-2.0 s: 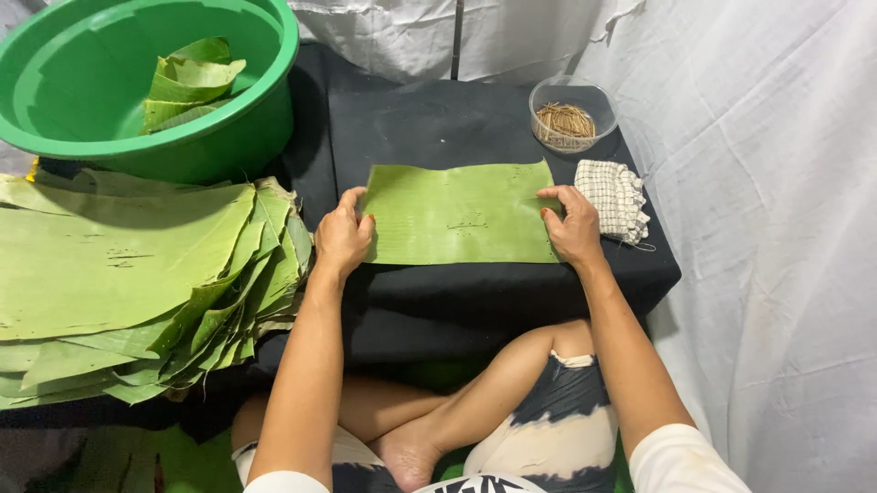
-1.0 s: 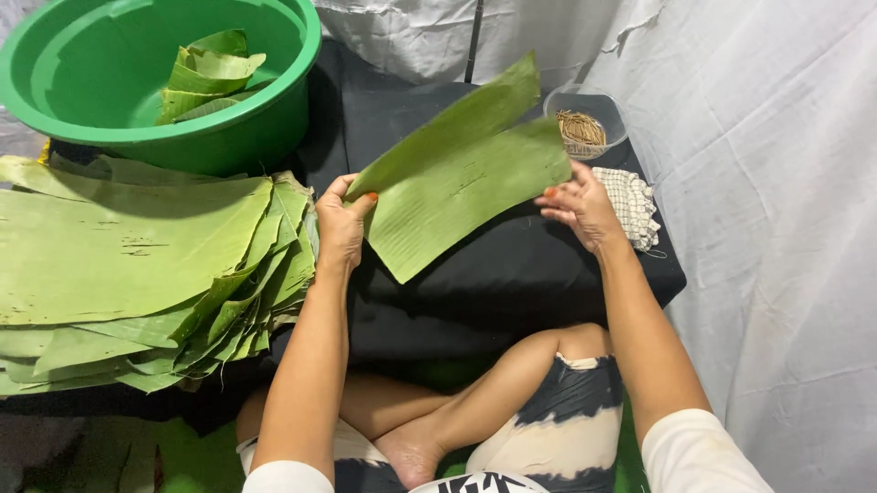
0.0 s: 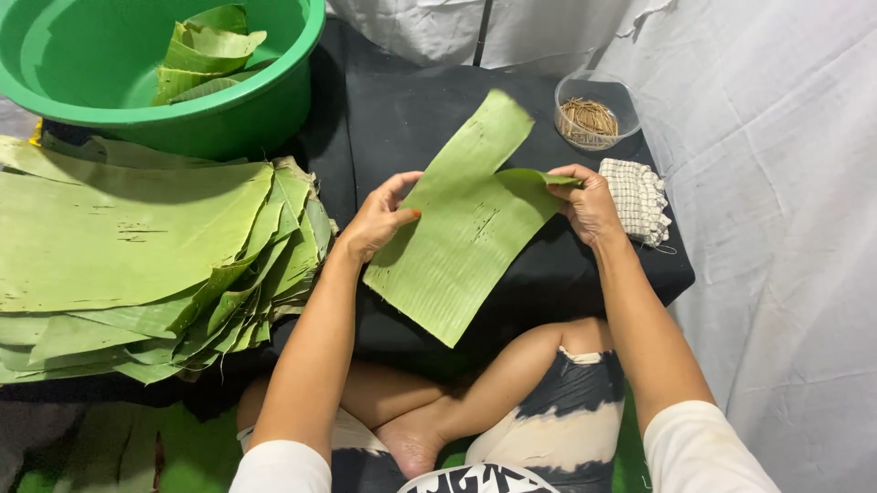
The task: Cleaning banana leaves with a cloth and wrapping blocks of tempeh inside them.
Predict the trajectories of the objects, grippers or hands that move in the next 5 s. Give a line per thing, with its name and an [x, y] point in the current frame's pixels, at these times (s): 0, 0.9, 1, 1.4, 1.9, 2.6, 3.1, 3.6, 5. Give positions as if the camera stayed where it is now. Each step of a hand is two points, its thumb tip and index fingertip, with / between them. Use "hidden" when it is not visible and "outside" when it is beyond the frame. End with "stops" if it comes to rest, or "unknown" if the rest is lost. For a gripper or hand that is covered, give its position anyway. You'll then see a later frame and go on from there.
banana leaf piece: [463, 226] [462, 220] [463, 220] [463, 215] [474, 219] [485, 211] [493, 216] [485, 218] [492, 212]
left hand: [418, 216]/[426, 180] [419, 198]/[420, 165] [420, 198]/[423, 173] [418, 194]/[423, 178] [412, 204]/[428, 185] [426, 204]/[426, 180] [424, 215]/[436, 188] [423, 210]/[434, 192] [442, 231]/[453, 212]
right hand: [545, 183]/[551, 171] [518, 191]/[520, 169] [514, 192]/[519, 177] [502, 200]/[510, 188] [512, 192]/[514, 180] [518, 207]/[512, 187] [509, 205]/[503, 184] [512, 200]/[504, 172] [519, 183]/[513, 164]

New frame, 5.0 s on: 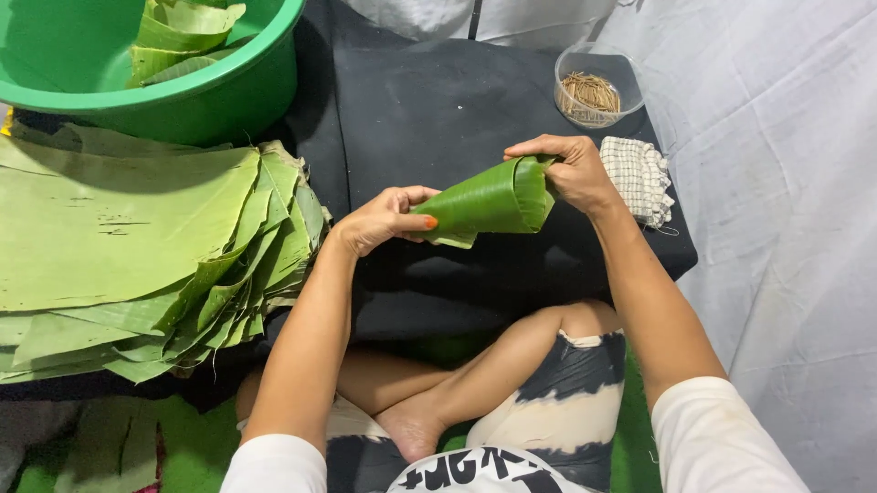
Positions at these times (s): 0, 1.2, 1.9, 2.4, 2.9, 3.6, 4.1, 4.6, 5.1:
banana leaf piece: [488, 201] [447, 136] [452, 130] [478, 94] [459, 124] [449, 148] [435, 145] [430, 139] [470, 101]
left hand: [436, 222]/[447, 202] [435, 193]/[426, 173] [439, 199]/[429, 173] [466, 187]/[447, 135] [471, 171]/[423, 133] [448, 143]/[444, 144] [465, 166]/[452, 152] [456, 157]/[431, 136] [498, 122]/[473, 105]
right hand: [516, 170]/[510, 150] [528, 125]/[500, 112] [475, 164]/[485, 144] [477, 148]/[500, 124] [492, 160]/[486, 137] [475, 194]/[473, 144] [461, 213]/[463, 152] [502, 163]/[506, 142] [563, 114]/[564, 102]

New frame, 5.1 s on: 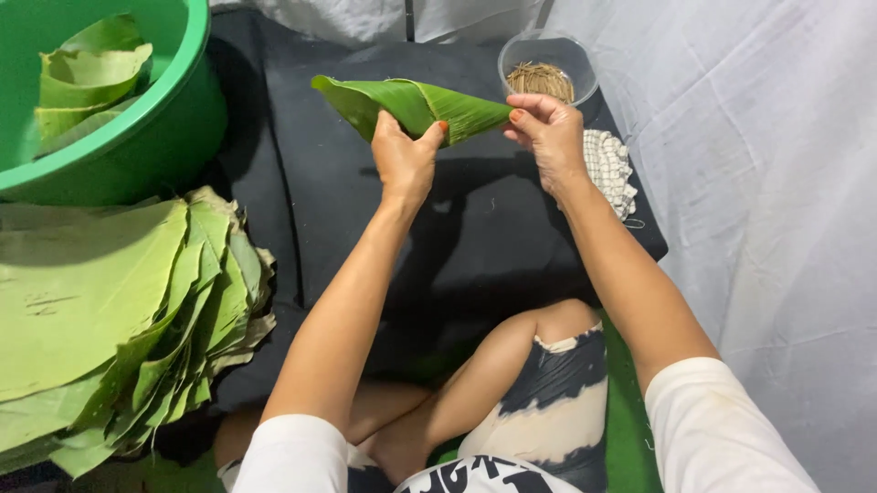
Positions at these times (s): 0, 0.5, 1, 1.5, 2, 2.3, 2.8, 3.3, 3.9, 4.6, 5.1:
banana leaf piece: [411, 108] [440, 81] [437, 85] [432, 91] [433, 92] [432, 93] [426, 98] [425, 98] [426, 98] [443, 100] [437, 91]
wooden toothpick: hidden hidden hidden hidden [487, 97] [478, 108] [474, 113] [473, 110] [472, 112] hidden hidden
left hand: [443, 127]/[414, 111] [464, 96]/[445, 90] [457, 100]/[439, 95] [458, 106]/[433, 99] [460, 111]/[441, 110] [460, 112]/[445, 115] [454, 97]/[448, 108] [467, 100]/[453, 103] [470, 103]/[458, 103] [471, 102]/[453, 102] [443, 112]/[439, 82]
right hand: [512, 112]/[512, 99] [533, 88]/[525, 82] [541, 101]/[530, 90] [526, 110]/[533, 108] [503, 106]/[496, 97] [490, 113]/[485, 106] [481, 111]/[480, 107] [477, 102]/[483, 97] [478, 102]/[490, 100] [528, 112]/[518, 88] [521, 122]/[510, 92]

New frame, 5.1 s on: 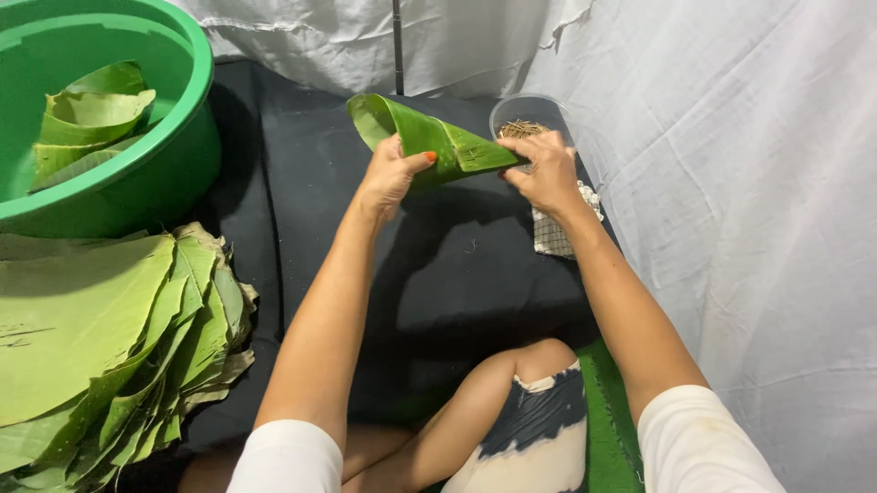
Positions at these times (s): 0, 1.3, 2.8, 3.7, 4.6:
banana leaf piece: [430, 144] [354, 187] [383, 204] [407, 195] [424, 200]
left hand: [435, 163]/[432, 135] [319, 198]/[311, 141] [379, 227]/[346, 172] [345, 241]/[348, 216] [336, 248]/[338, 225]
right hand: [508, 173]/[498, 146] [407, 259]/[413, 224] [424, 197]/[420, 192] [476, 176]/[468, 172] [484, 174]/[482, 168]

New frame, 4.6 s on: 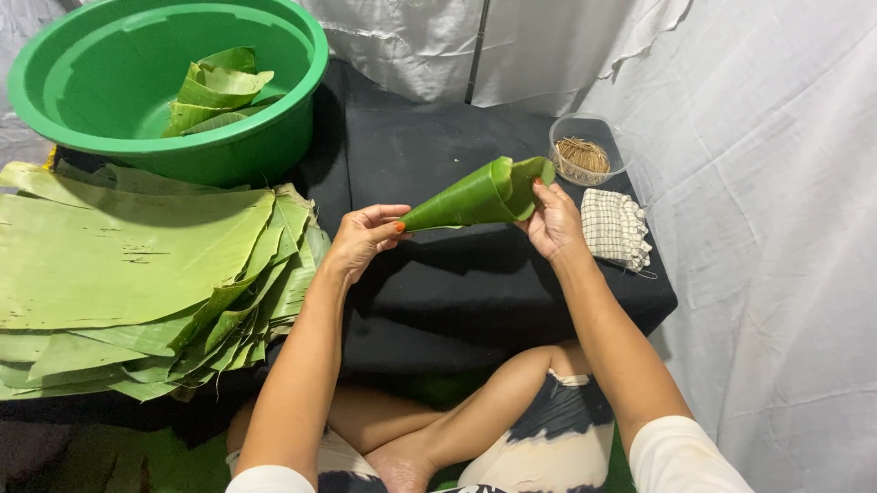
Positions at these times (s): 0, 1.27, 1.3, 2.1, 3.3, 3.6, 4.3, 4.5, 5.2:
banana leaf piece: [482, 194] [480, 201] [480, 201] [471, 198] [474, 188] [455, 165] [441, 176] [423, 168] [373, 168]
left hand: [403, 226]/[405, 208] [399, 222]/[398, 201] [399, 222]/[399, 203] [403, 223]/[396, 199] [415, 240]/[404, 220] [416, 244]/[407, 180] [425, 223]/[393, 171] [429, 217]/[376, 164] [380, 184]/[307, 146]
right hand: [537, 179]/[535, 174] [539, 166]/[522, 151] [539, 166]/[522, 150] [544, 172]/[523, 164] [537, 174]/[522, 149] [505, 178]/[508, 138] [467, 182]/[480, 166] [457, 191]/[457, 175] [451, 226]/[447, 194]

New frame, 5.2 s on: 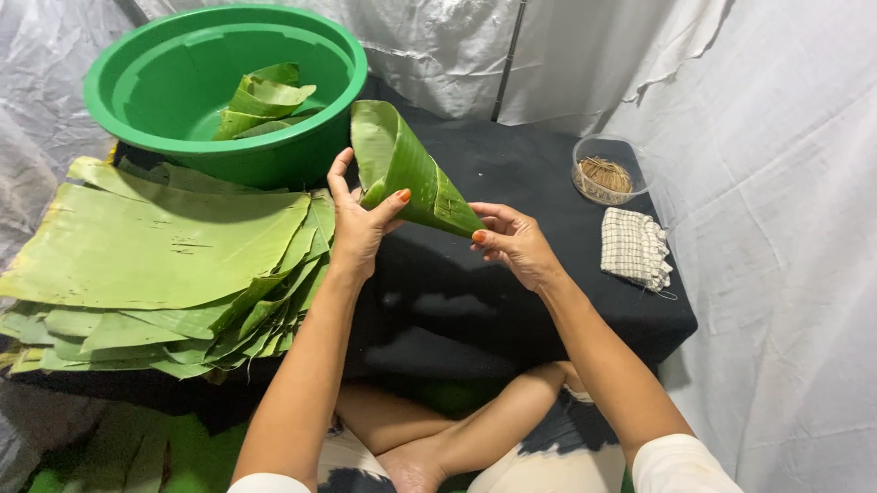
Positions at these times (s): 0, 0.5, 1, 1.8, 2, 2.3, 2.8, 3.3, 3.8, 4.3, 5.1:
banana leaf piece: [406, 175] [320, 166] [192, 128] [143, 108] [137, 106] [157, 106] [176, 126] stops
banana leaf piece: [167, 245] [167, 245] [167, 245] [167, 245] [167, 245] [167, 245] [167, 245] [167, 245] [168, 247] [173, 252] [238, 237]
left hand: [410, 191]/[345, 153] [287, 176]/[276, 156] [151, 158]/[147, 144] [128, 134]/[98, 128] [141, 136]/[75, 145] [164, 131]/[119, 120] [121, 166]/[97, 150] [93, 233]/[64, 213] [95, 264]/[40, 230] [49, 266]/[41, 263] [146, 243]/[137, 237]
right hand: [475, 234]/[473, 204] [426, 192]/[421, 173] [326, 133]/[320, 118] [258, 121]/[238, 93] [253, 132]/[232, 108] [258, 121]/[216, 97] [247, 119]/[207, 91] [243, 201]/[216, 181] [272, 256]/[283, 202] [297, 235]/[307, 193] [384, 195]/[386, 188]

